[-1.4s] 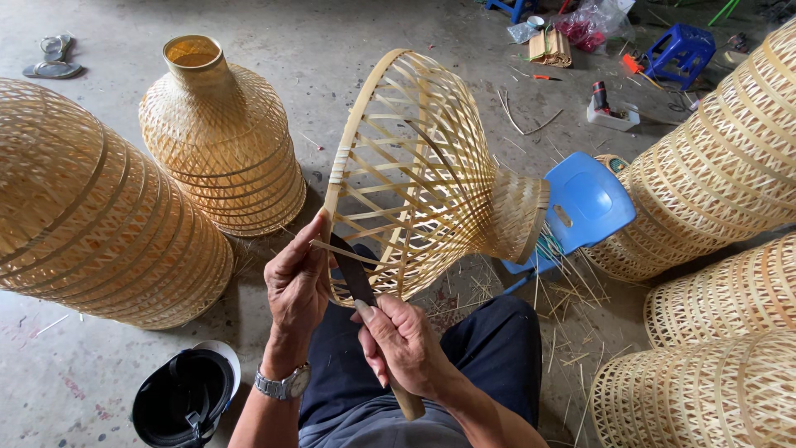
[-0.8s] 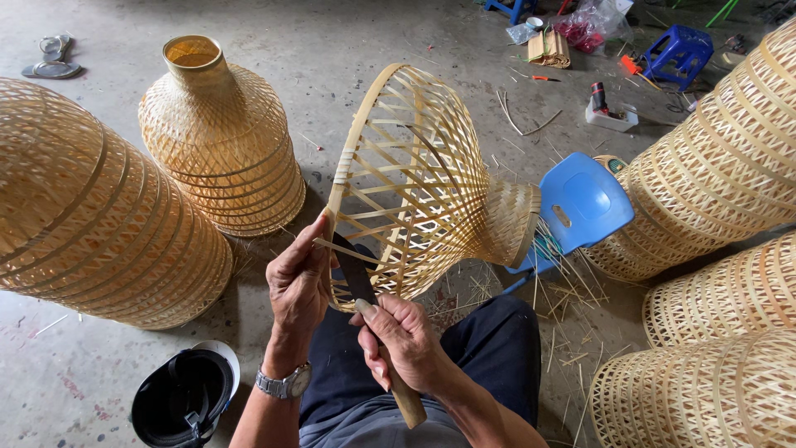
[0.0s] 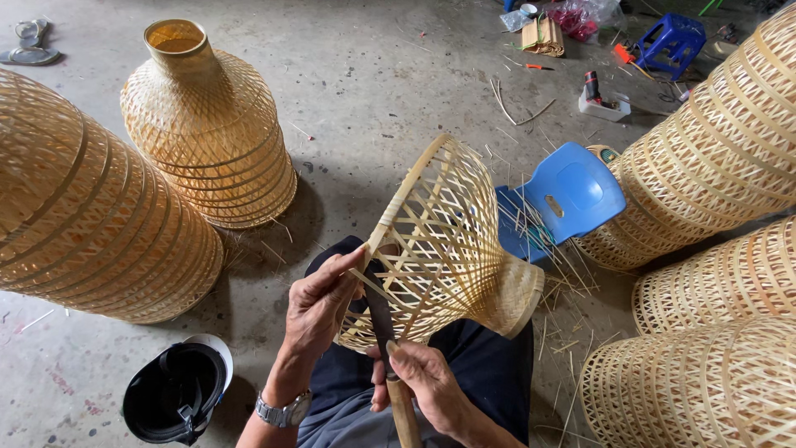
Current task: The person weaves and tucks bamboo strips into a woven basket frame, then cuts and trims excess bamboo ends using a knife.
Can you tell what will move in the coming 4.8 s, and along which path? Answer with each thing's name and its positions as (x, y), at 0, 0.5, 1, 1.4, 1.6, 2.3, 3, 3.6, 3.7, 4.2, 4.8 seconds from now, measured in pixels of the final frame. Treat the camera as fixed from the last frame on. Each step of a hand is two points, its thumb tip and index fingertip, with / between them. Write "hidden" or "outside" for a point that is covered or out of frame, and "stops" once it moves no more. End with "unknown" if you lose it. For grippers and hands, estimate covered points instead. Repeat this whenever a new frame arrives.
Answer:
funnel-shaped woven bamboo basket: (442, 249) (454, 250) (446, 250) (447, 251) (449, 253) (457, 262) (459, 266) (446, 269) (447, 266) (438, 241) (432, 217)
wooden-handled knife: (389, 355) (399, 365) (396, 365) (398, 369) (399, 371) (400, 375) (402, 380) (400, 375) (398, 374) (400, 353) (417, 325)
left hand: (353, 279)/(361, 250) (365, 278)/(373, 250) (367, 279)/(375, 250) (372, 282)/(378, 251) (372, 283)/(380, 253) (375, 288)/(386, 259) (377, 291)/(389, 263) (372, 287)/(383, 256) (370, 286)/(380, 258) (368, 263)/(371, 254) (374, 246)/(377, 250)
right hand: (399, 346)/(370, 356) (395, 307)/(406, 286) (402, 299)/(404, 275) (407, 317)/(400, 282) (406, 316)/(398, 279) (406, 308)/(400, 284) (406, 320)/(402, 288) (405, 353)/(418, 325) (403, 373)/(420, 372) (398, 356)/(389, 366) (419, 335)/(407, 343)

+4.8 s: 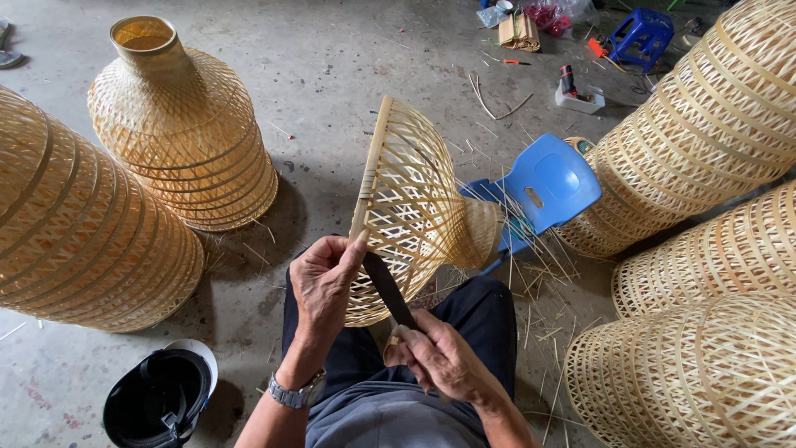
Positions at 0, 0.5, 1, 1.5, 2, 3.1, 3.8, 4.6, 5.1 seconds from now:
funnel-shaped woven bamboo basket: (415, 212) (420, 210) (412, 210) (414, 201) (366, 170) (418, 215) (426, 233) (413, 240) (412, 236)
wooden-handled knife: (404, 320) (412, 318) (402, 320) (392, 325) (459, 316) (402, 285) (554, 294) (519, 302) (518, 298)
left hand: (358, 242)/(361, 247) (363, 242)/(366, 246) (360, 241)/(362, 244) (364, 237)/(364, 246) (317, 218)/(320, 224) (372, 281)/(365, 251) (339, 249)/(350, 249) (329, 238)/(338, 238) (334, 230)/(335, 239)
right hand: (406, 330)/(395, 338) (422, 326)/(407, 333) (412, 329)/(398, 340) (397, 334)/(382, 342) (434, 332)/(423, 322) (386, 295)/(385, 289) (522, 286)/(531, 276) (490, 291)/(491, 300) (488, 289)/(488, 291)

